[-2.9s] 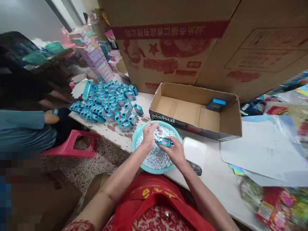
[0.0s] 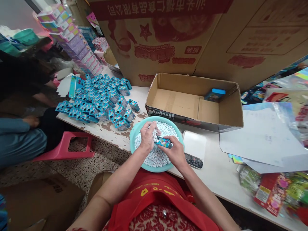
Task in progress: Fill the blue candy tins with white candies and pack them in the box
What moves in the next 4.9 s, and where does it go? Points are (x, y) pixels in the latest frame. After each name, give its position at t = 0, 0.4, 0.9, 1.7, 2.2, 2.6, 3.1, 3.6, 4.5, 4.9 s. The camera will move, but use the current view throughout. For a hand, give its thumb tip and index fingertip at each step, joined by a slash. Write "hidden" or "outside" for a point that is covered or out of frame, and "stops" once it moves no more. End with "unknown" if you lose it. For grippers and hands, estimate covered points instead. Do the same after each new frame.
blue candy tin: (163, 142) (162, 143) (167, 142) (196, 141) stops
blue candy tin: (215, 95) (215, 95) (215, 95) (215, 95) (219, 92) (215, 98) (168, 143) (158, 140) (165, 144) (166, 142)
left hand: (156, 121)/(155, 127) (155, 120)/(156, 132) (163, 120)/(161, 131) (164, 134)/(160, 128) (159, 136)/(158, 132) (160, 136)/(160, 134) (158, 127)/(156, 130) (159, 127)/(157, 129) (160, 122)/(158, 125) (161, 121)/(161, 125)
right hand: (159, 145)/(162, 139) (159, 144)/(161, 138) (164, 143)/(166, 137) (200, 140)/(206, 137) (204, 93)/(205, 92) (212, 99)/(216, 96) (172, 139)/(171, 133) (151, 145)/(163, 130) (162, 145)/(163, 139) (163, 143)/(166, 137)

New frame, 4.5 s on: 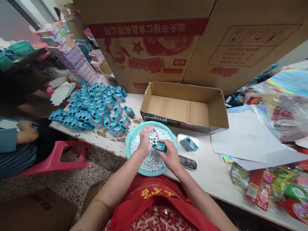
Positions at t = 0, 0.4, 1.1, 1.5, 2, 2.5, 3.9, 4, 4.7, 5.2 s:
blue candy tin: (160, 147) (160, 145) (160, 142) (160, 142) (170, 143) (167, 143) (159, 146) (162, 147) (215, 179) (214, 175)
left hand: (154, 126)/(152, 130) (155, 125)/(154, 129) (155, 124)/(155, 129) (156, 125)/(156, 128) (159, 138)/(159, 134) (154, 137)/(152, 140) (146, 121)/(147, 132) (143, 120)/(145, 130) (195, 121)/(190, 130) (186, 118)/(185, 127)
right hand: (157, 148)/(158, 142) (158, 147)/(160, 140) (156, 145)/(159, 138) (156, 145)/(159, 138) (166, 147)/(171, 139) (164, 146)/(169, 140) (157, 148)/(161, 143) (159, 151)/(163, 144) (214, 179)/(219, 178) (214, 174)/(219, 173)

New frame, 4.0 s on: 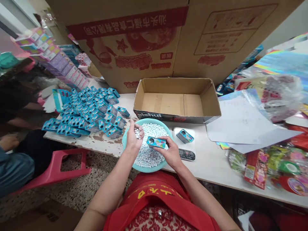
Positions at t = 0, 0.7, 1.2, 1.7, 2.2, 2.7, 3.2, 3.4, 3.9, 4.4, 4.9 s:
blue candy tin: (185, 136) (185, 136) (185, 136) (185, 136) (187, 135) (185, 133) (104, 148) (101, 143) (101, 139) stops
blue candy tin: (157, 142) (213, 166) (211, 162) (213, 161) (214, 165) (209, 159) (180, 141) (169, 138) (162, 139) (157, 141) (152, 141)
left hand: (135, 118)/(138, 127) (187, 113)/(184, 122) (178, 111)/(178, 120) (181, 126)/(179, 130) (189, 134)/(187, 133) (181, 135)/(181, 134) (103, 147)/(101, 147) (99, 144)/(98, 146) (147, 141)/(146, 141) (140, 125)/(140, 132) (142, 121)/(144, 130)
right hand: (154, 146)/(158, 139) (210, 166)/(216, 164) (210, 162)/(216, 160) (211, 160)/(218, 160) (213, 163)/(219, 163) (206, 158)/(211, 156) (180, 144)/(185, 138) (167, 142)/(172, 135) (160, 141)/(166, 135) (155, 143)/(158, 137) (151, 143)/(151, 137)

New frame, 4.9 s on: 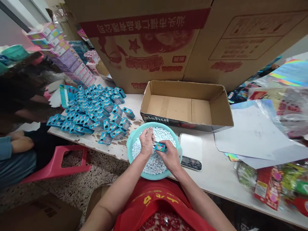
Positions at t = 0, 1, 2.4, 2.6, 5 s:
blue candy tin: (160, 147) (197, 145) (194, 138) (151, 154) hidden
left hand: (152, 126)/(152, 135) (154, 142)/(153, 140) (156, 148)/(154, 139) (150, 158)/(147, 149) unknown
right hand: (158, 149)/(159, 143) (199, 148)/(207, 144) (187, 141)/(193, 136) (150, 158)/(151, 147) unknown

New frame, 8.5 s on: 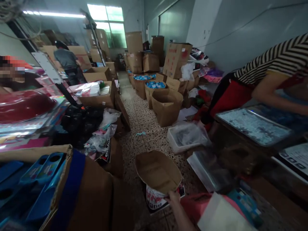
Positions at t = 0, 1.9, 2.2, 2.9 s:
worn empty cardboard box with rounded rim: (159, 178) (160, 130) stops

